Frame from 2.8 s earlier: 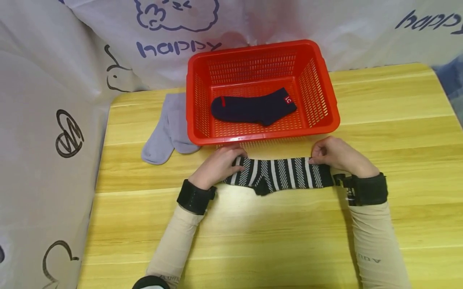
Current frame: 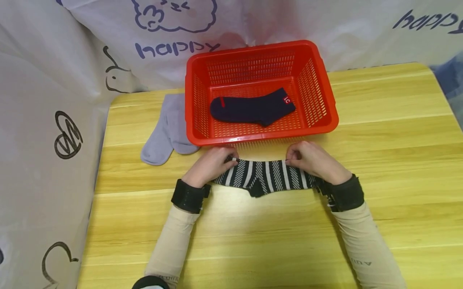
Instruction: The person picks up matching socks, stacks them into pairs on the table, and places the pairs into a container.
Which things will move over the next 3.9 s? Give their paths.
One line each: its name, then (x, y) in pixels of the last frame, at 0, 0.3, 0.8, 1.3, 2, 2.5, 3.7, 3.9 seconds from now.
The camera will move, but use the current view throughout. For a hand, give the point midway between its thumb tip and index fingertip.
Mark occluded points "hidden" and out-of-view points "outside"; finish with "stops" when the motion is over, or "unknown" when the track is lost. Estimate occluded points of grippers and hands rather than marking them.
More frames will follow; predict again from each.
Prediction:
black and white striped sock pair: (267, 177) (267, 176) (267, 176) (267, 176) (266, 177) (262, 184) (262, 185) (263, 173)
left hand: (236, 161) (234, 160) (234, 158) (235, 159) (243, 167) (247, 173) (238, 180) (236, 167)
right hand: (283, 162) (285, 161) (297, 163) (299, 160) (275, 167) (265, 174) (278, 176) (282, 164)

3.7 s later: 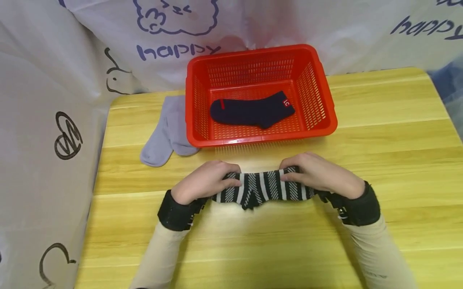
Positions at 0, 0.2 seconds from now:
black and white striped sock pair: (262, 187) (262, 175)
left hand: (238, 182) (235, 168)
right hand: (277, 178) (282, 166)

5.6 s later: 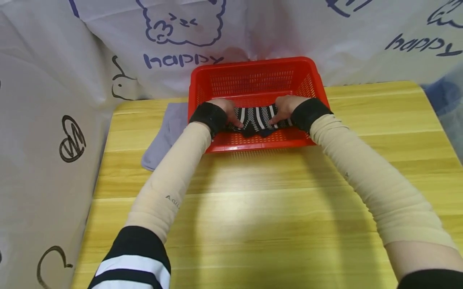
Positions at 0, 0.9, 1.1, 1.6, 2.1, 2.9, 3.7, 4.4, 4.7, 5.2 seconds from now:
left hand: (235, 125) (259, 120) (258, 137) (223, 133) (169, 117) (169, 131) (178, 136) (164, 124) (158, 124) (165, 136)
right hand: (271, 121) (259, 124) (258, 142) (244, 175) stops

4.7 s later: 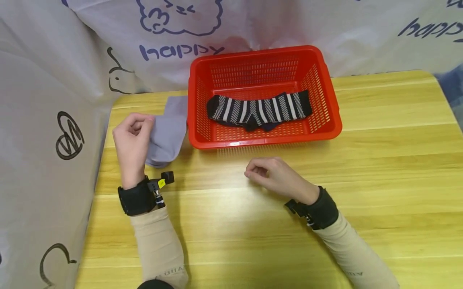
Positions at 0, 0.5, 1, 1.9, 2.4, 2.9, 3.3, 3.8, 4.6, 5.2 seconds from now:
light gray sock: (168, 137) (170, 152) (180, 168) (228, 188) (257, 200) (258, 210) (256, 196) (260, 183) (270, 179) (269, 177)
left hand: (156, 120) (163, 133) (174, 158) (221, 177) (244, 193) (250, 196) (247, 186) (243, 170) (249, 170) (241, 166)
right hand: (244, 175) (245, 174) (245, 173) (255, 167) (258, 165) (271, 185) (266, 184) (277, 173) (283, 166) (290, 163)

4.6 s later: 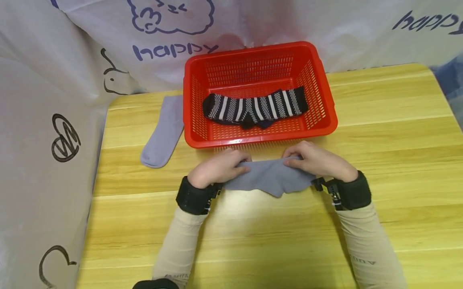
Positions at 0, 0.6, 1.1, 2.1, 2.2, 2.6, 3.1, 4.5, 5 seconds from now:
left hand: (245, 168) (238, 164) (234, 162) (252, 164) (251, 166) (242, 168) (238, 173) (233, 179) (231, 178)
right hand: (280, 163) (287, 161) (289, 161) (295, 155) (297, 155) (282, 168) (270, 181) (276, 180) (277, 179)

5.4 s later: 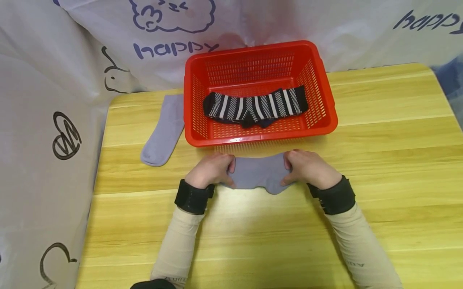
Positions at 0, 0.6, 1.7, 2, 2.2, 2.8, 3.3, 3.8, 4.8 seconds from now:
left hand: (230, 179) (232, 178) (252, 181) (251, 181) (249, 181) (238, 178) (230, 177) (229, 177) (252, 181)
right hand: (283, 176) (282, 176) (269, 182) (270, 182) (271, 182) (275, 179) (281, 176) (280, 176) (271, 178)

